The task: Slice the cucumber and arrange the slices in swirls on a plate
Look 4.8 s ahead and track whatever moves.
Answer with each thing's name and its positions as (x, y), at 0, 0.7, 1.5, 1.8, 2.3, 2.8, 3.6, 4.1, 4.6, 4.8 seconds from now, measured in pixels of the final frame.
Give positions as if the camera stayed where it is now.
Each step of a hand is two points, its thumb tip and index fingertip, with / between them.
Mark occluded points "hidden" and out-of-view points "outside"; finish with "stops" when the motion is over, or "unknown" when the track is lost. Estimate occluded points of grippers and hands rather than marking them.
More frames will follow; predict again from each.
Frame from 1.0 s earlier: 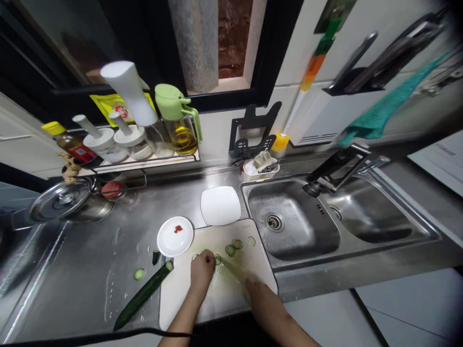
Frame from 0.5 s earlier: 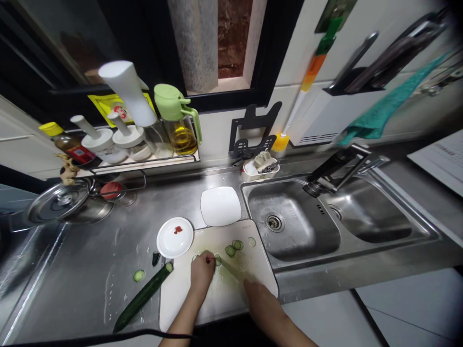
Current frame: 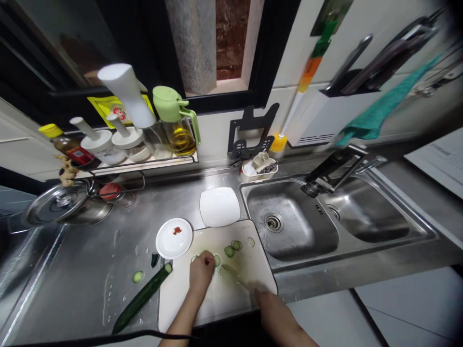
round cucumber slice: (216, 260) (196, 261) (195, 260) (195, 260) (195, 260) (195, 260) (195, 260) hidden hidden hidden
round cucumber slice: (229, 251) (229, 251) (230, 251) (230, 252) (218, 259) (219, 259) (219, 260) (209, 258) (195, 261) (196, 261)
left hand: (209, 261)/(213, 261) (189, 261)/(189, 257) (225, 255)/(225, 251) (225, 254)/(226, 254) (211, 260)/(215, 259) (211, 260)/(215, 260) (211, 260)/(215, 259) (204, 260)/(206, 261) (189, 264)/(190, 262) (193, 260)/(194, 258)
right hand: (270, 307)/(254, 297) (273, 306)/(256, 296) (273, 309)/(257, 302) (273, 309)/(257, 302) (272, 308)/(251, 291) (261, 296)/(245, 284) (255, 293)/(242, 278) (270, 304)/(252, 286) (276, 307)/(253, 284) (276, 308)/(254, 286)

